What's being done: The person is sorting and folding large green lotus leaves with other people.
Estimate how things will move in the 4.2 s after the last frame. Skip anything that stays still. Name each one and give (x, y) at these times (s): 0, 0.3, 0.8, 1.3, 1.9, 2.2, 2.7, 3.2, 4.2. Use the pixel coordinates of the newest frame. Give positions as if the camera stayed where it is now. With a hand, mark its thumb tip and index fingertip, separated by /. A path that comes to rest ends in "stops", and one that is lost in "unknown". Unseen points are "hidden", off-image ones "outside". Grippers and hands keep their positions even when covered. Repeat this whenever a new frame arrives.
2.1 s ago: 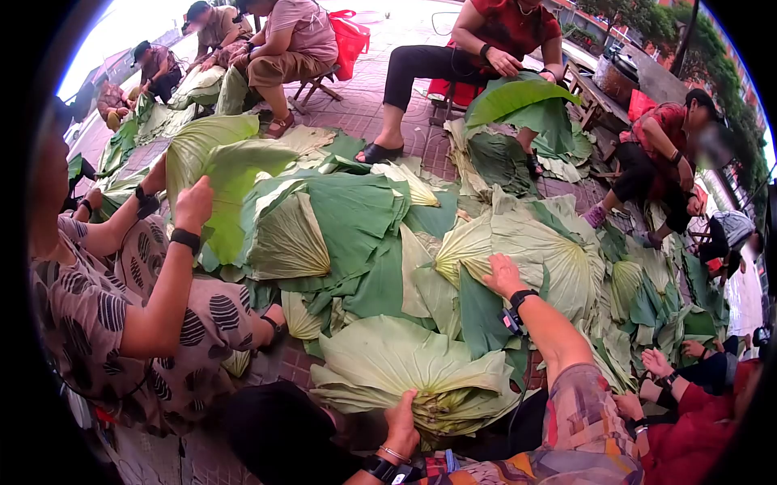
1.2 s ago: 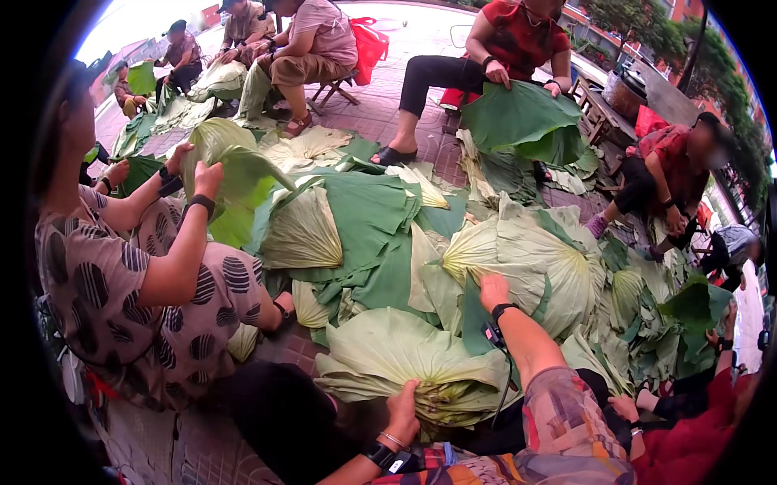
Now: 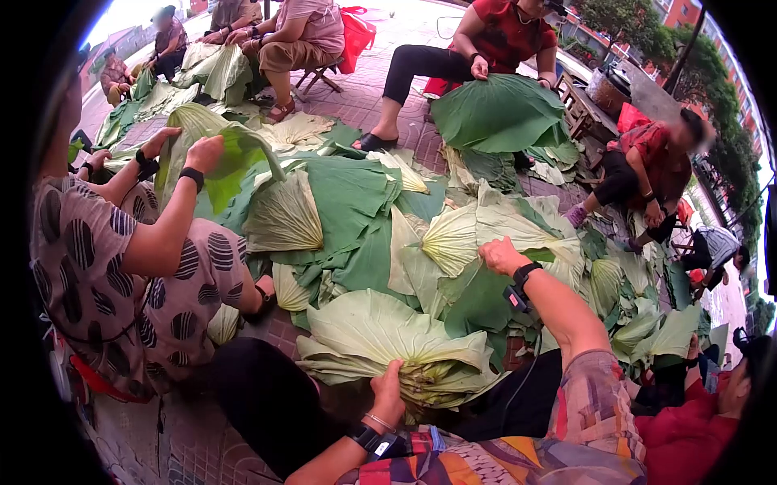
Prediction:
pale folded lotus leaf: (498, 269) (498, 275) (421, 236) (377, 324) (384, 325) (379, 323) (387, 324) (392, 328) (391, 329)
large folded lotus leaf: hidden hidden hidden (453, 237) (453, 237) (453, 237) (471, 245) (505, 260) (471, 253)
left hand: (400, 357)/(401, 362) (400, 357)/(402, 362) (401, 356)/(402, 362) (385, 349)/(396, 355) (396, 354)/(399, 363) stops
right hand: (489, 257)/(488, 255) (505, 252)/(503, 248) (437, 299)/(421, 291) (423, 365)/(413, 358) (431, 283)/(427, 259) (427, 261)/(418, 238) (474, 236)/(479, 224) (523, 210)/(525, 202) (536, 212)/(534, 204)

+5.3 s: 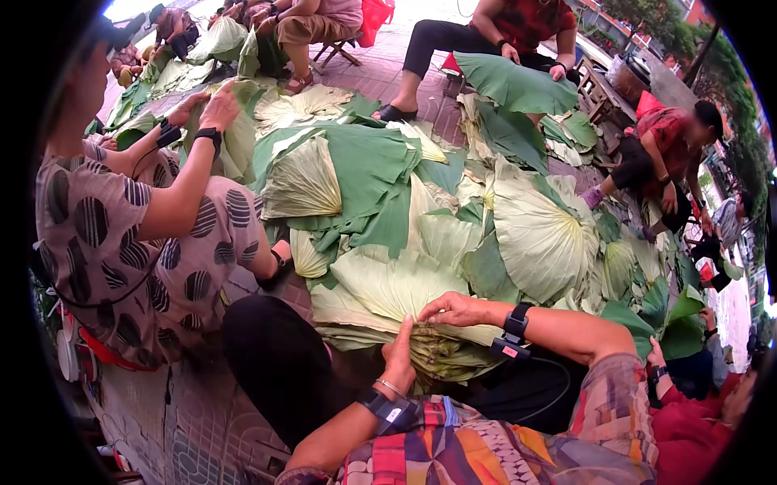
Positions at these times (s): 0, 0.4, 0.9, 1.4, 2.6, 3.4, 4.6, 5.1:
stack of folded lotus leaves: (407, 325) (412, 321) (414, 320) (431, 321) (421, 324) (419, 315) (413, 323) (420, 324)
large folded lotus leaf: (395, 289) (397, 291) (408, 295) (426, 296) (417, 302) (417, 299) hidden hidden
folded green lotus leaf: (452, 249) (452, 249) (452, 249) (507, 210) (461, 230) (451, 227) (404, 293) (417, 294)
left hand: (407, 316)/(413, 324) (411, 320)/(413, 328) (411, 326)/(411, 332) (424, 333)/(424, 331) (416, 325)/(417, 329) (416, 321)/(415, 323) (416, 313)/(418, 318) (423, 316)/(420, 317)
right hand: (430, 320)/(420, 317) (442, 295)/(437, 281) (455, 250)/(468, 226) (509, 208)/(515, 207) (494, 244)/(490, 231) (480, 209)/(483, 209) (435, 332)/(428, 308) (431, 325)/(432, 315)

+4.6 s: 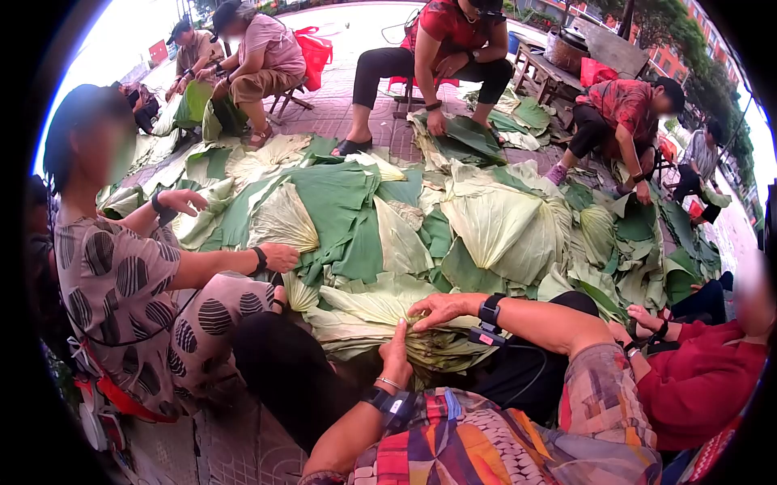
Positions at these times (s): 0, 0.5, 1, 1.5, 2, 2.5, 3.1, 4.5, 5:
stack of folded lotus leaves: (401, 327) (406, 327) (412, 327) (414, 327) (408, 330) (413, 329) stops
pale folded lotus leaf: hidden hidden hidden hidden hidden hidden (406, 313) (404, 289) (411, 133)
large folded lotus leaf: hidden hidden (409, 309) (412, 309) (393, 310) (397, 307) (460, 165) (462, 219) (462, 219)
folded green lotus leaf: (382, 301) (394, 300) (434, 227) (458, 183) (449, 209) (449, 209) (449, 209) hidden hidden
right hand: (417, 328)/(410, 311) (415, 325)/(416, 316) (474, 189)/(471, 188) (468, 232)/(467, 224) (427, 325)/(419, 313) (425, 323)/(410, 310) (514, 156)/(509, 142) (429, 262)/(426, 259) (485, 180)/(481, 168)

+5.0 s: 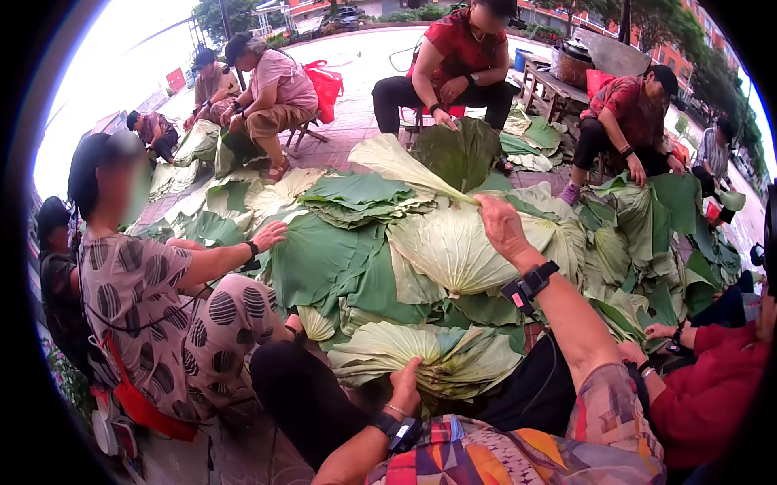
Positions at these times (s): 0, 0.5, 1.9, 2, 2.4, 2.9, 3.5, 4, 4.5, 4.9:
pale folded lotus leaf: (407, 167) (484, 258) hidden hidden hidden hidden hidden hidden hidden hidden
pale lotus leaf with green flap: (413, 343) (404, 345) (462, 238) (462, 238) (462, 238) hidden hidden hidden hidden hidden
pale folded lotus leaf: hidden hidden (404, 341) (398, 339) (396, 334) (457, 190) (462, 260) (462, 260) (462, 260) hidden
pale folded lotus leaf: hidden hidden hidden hidden hidden hidden (398, 343) (401, 344) (404, 322) (451, 205)
right hand: (483, 208)/(478, 196) (432, 345)/(422, 329) (430, 340)/(424, 322) (427, 364)/(416, 344) (437, 327)/(430, 323) (515, 167)/(512, 159) (422, 356)/(417, 340) (435, 365)/(420, 351) (438, 303)/(433, 300) (495, 177)/(494, 169)

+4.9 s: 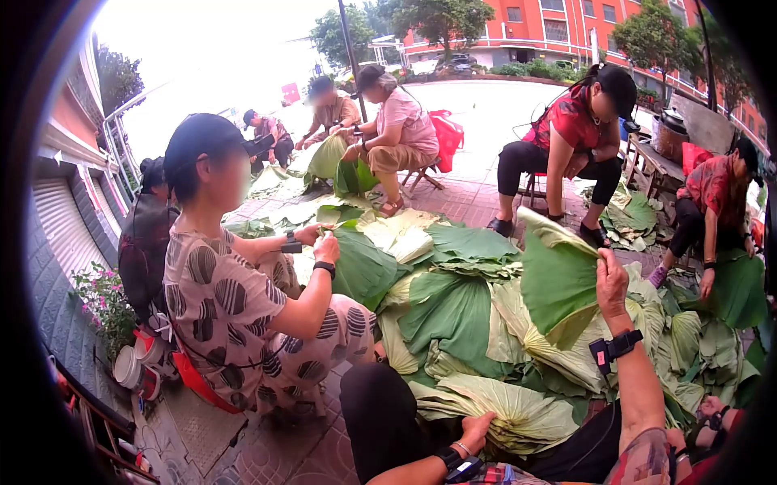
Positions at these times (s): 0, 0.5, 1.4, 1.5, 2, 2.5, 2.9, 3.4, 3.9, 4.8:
pale folded lotus leaf: (559, 276) (540, 332) (540, 332) (540, 332) (540, 332) (540, 332) hidden hidden hidden hidden
pale folded lotus leaf: hidden hidden hidden hidden (486, 393) (489, 391) (548, 308) (559, 323) stops
pale folded lotus leaf: hidden hidden hidden hidden hidden hidden hidden (500, 393) (492, 389) (553, 256)
right hand: (602, 259)/(602, 251) (509, 381)/(509, 364) (503, 419)/(494, 403) (503, 418)/(494, 403) (515, 401)/(506, 389) (512, 407)/(504, 400) (600, 262)/(594, 258) (528, 363)/(524, 349) (511, 416)/(503, 401) (582, 281)/(576, 269)

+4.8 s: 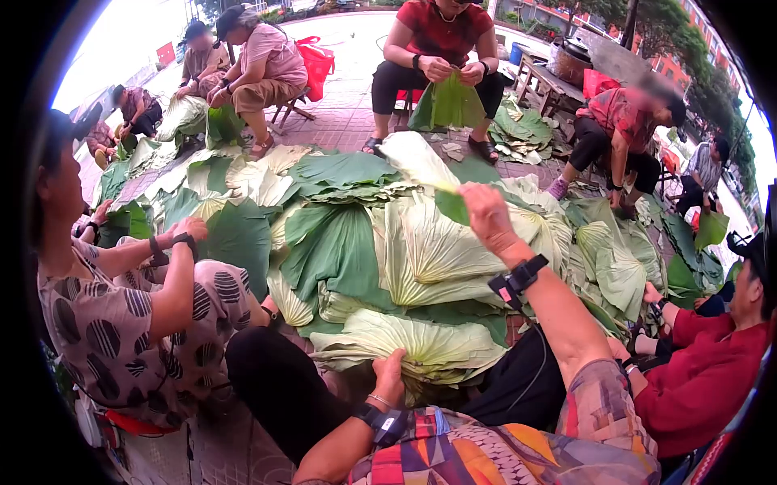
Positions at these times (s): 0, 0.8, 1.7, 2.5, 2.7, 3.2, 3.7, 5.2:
pale folded lotus leaf: (427, 173) (441, 221) (441, 221) hidden hidden hidden hidden hidden
pale folded lotus leaf: hidden (387, 329) (434, 173) (427, 224) (427, 224) hidden hidden hidden
pale folded lotus leaf: hidden hidden (399, 329) (379, 327) (384, 321) (439, 204) (423, 228) hidden
right hand: (472, 199)/(463, 186) (424, 356)/(408, 336) (494, 152)/(485, 136) (423, 359)/(402, 334) (416, 327)/(405, 323) (494, 147)/(489, 136) (427, 295)/(417, 278) (465, 184)/(457, 167)

